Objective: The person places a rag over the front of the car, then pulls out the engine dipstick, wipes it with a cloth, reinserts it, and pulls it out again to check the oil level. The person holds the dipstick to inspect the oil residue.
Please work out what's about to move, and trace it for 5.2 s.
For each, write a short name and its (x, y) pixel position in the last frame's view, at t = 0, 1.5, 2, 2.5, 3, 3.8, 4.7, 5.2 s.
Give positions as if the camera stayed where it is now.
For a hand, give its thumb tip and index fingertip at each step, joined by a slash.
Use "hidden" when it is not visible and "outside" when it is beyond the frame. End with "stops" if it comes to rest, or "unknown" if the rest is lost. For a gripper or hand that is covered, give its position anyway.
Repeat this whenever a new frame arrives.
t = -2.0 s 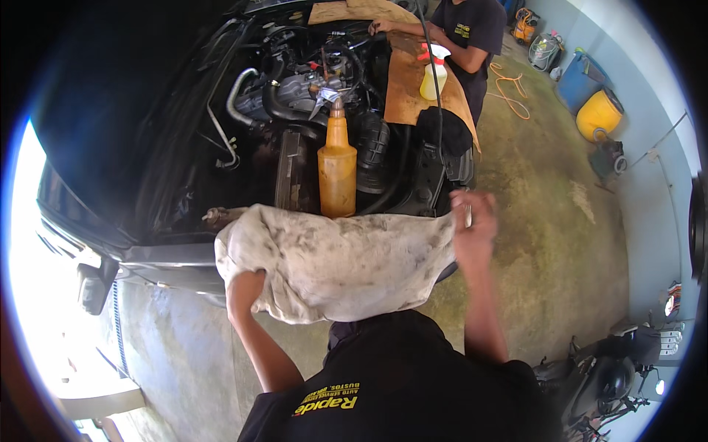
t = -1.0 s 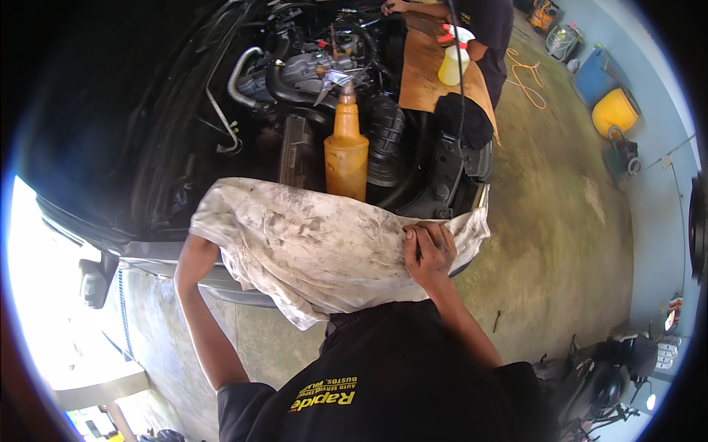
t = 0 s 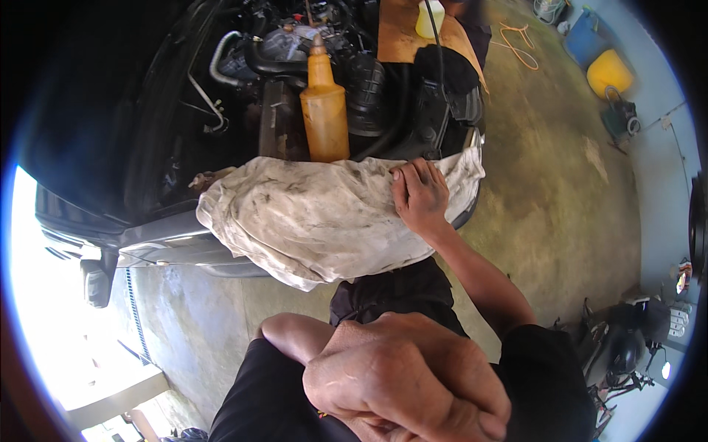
stained white rag: (332, 219) (318, 196) stops
thin orange-brown metal dipstick: (309, 14) (309, 14) (309, 13) (350, 26) hidden hidden hidden (335, 67)
left hand: outside/(470, 438) (246, 55)/(248, 55) (257, 65)/(256, 64) (266, 68)/(265, 67) (270, 67)/(268, 67) (286, 72)/(285, 70) (322, 61)/(321, 64) (320, 53)/(321, 51)
right hand: (400, 172)/(401, 173) (348, 26)/(351, 23) (308, 24)/(317, 20) (345, 15)/(345, 12) (351, 51)/(352, 47) (329, 46)/(330, 48) (320, 46)/(331, 49) (329, 38)/(333, 43)

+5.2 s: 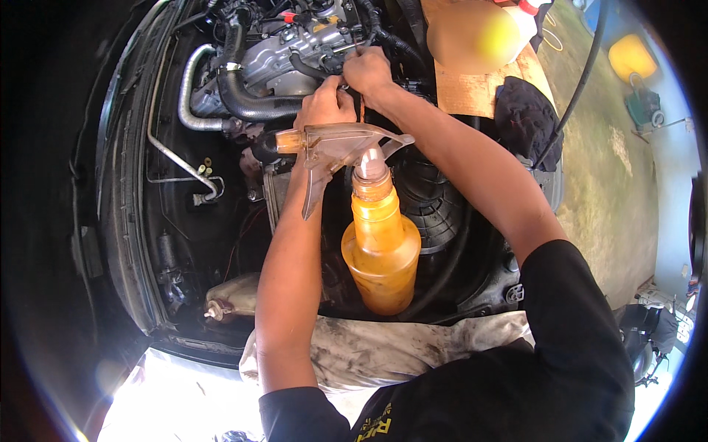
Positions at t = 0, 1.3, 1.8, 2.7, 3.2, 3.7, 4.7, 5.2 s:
left hand: (341, 91)/(339, 82) (339, 93)/(338, 86) (347, 100)/(336, 93) (347, 100)/(338, 90) (347, 96)/(341, 89) (343, 99)/(340, 94) (351, 106)/(343, 101) (347, 105)/(347, 100)
right hand: (348, 54)/(353, 59) (341, 59)/(352, 56) (346, 64)/(357, 58) (348, 64)/(346, 60) (346, 60)/(344, 56) (349, 67)/(344, 67) stops

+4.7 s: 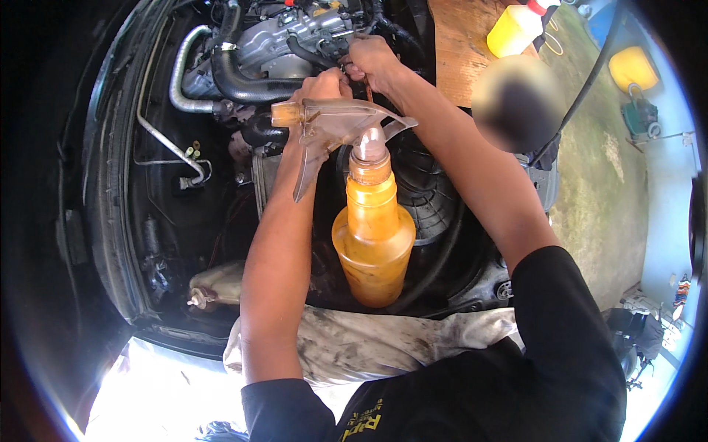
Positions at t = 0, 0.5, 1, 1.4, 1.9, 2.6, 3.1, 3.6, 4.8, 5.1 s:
left hand: (348, 90)/(339, 86) (343, 89)/(343, 85) (349, 93)/(338, 88) (346, 93)/(338, 89) (363, 108)/(343, 100) (345, 100)/(344, 96) (364, 109)/(342, 101) (364, 107)/(342, 99) (346, 99)/(343, 94) (346, 94)/(347, 89)
right hand: (347, 50)/(343, 48) (346, 54)/(350, 45) (347, 49)/(345, 37) (350, 45)/(353, 30) (346, 51)/(354, 34) (353, 48)/(357, 36) (361, 47)/(353, 37) (355, 47)/(350, 49) (346, 45)/(342, 46) (355, 46)/(362, 43)

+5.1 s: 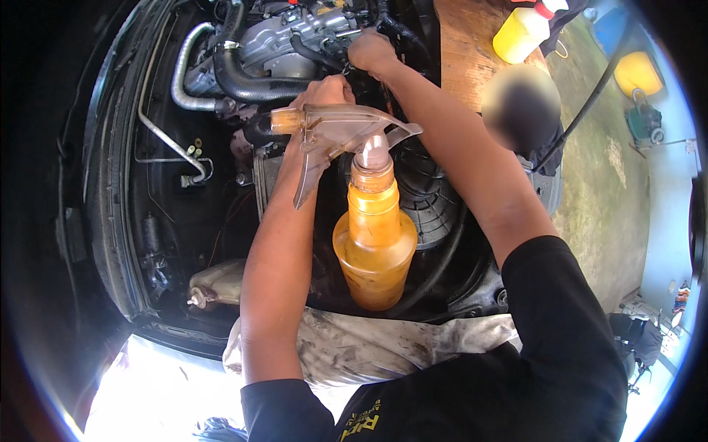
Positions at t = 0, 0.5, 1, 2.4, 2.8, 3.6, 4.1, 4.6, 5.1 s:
thin orange-brown metal dipstick: (379, 86) (365, 84) (374, 86) (404, 98) (392, 109) (396, 118) (418, 100) (387, 93) (355, 88)
left hand: (347, 95)/(348, 90) (348, 95)/(347, 90) (354, 93)/(355, 88) (301, 74)/(301, 69) (285, 62)/(281, 55) (289, 59)/(285, 53) (321, 71)/(311, 62) (354, 70)/(348, 75) (344, 77)/(336, 83)
right hand: (357, 47)/(364, 43) (352, 40)/(363, 34) (356, 44)/(368, 37) (367, 32)/(379, 34) (364, 39)/(374, 41) (363, 38)/(374, 39) (370, 31)/(379, 42) (372, 39)/(370, 33) (353, 47)/(361, 40)

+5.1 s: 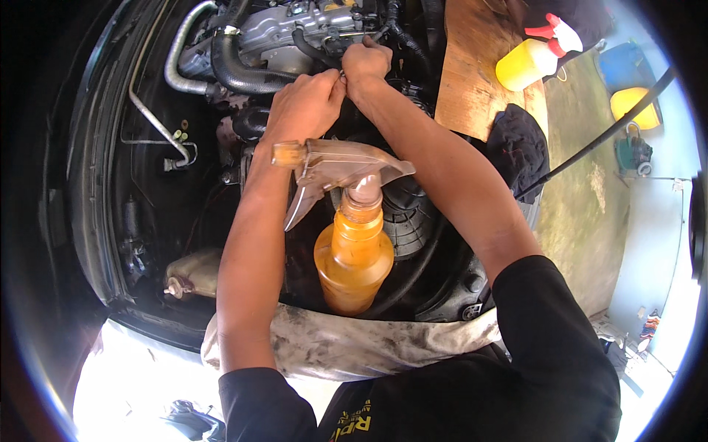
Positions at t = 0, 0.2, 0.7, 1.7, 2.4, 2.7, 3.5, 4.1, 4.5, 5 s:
thin orange-brown metal dipstick: (351, 89) (339, 86) (331, 101) (339, 92) (336, 100) (336, 102) (339, 100) (341, 92) (346, 90) (346, 84)
left hand: (343, 81)/(334, 85) (342, 79)/(335, 80) (342, 88)/(336, 95) (346, 83)/(345, 100) (350, 88)/(348, 102) (346, 88)/(347, 101) (350, 86)/(348, 106) (347, 81)/(353, 99) (358, 81)/(363, 98) (340, 73)/(332, 85)
right hand: (356, 48)/(366, 41) (357, 41)/(363, 36) (349, 46)/(349, 45) (352, 35)/(348, 44) (355, 34)/(355, 44) (351, 37)/(359, 44) (350, 38)/(358, 42) (351, 39)/(360, 41) (352, 41)/(364, 41) (345, 41)/(344, 39)

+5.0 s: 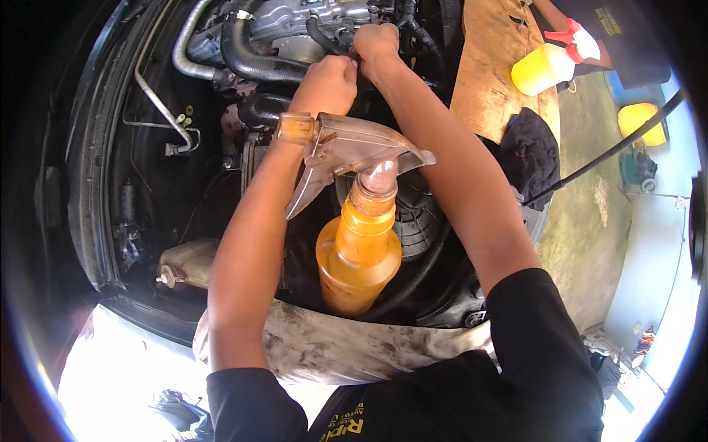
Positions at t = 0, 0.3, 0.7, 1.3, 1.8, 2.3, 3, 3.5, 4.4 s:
thin orange-brown metal dipstick: (359, 77) (359, 74) (359, 69) (362, 89) (352, 92) (340, 101) (348, 92) (352, 100) (367, 92)
left hand: (355, 65)/(345, 77) (357, 70)/(349, 77) (361, 78)/(358, 83) unknown
right hand: (360, 35)/(360, 33) (362, 39)/(364, 36) (362, 31)/(374, 33) (375, 36)/(375, 43) (356, 50)/(365, 51) (341, 48)/(346, 56) (359, 37)/(375, 34) (355, 42)/(368, 37) (366, 42)/(370, 40)

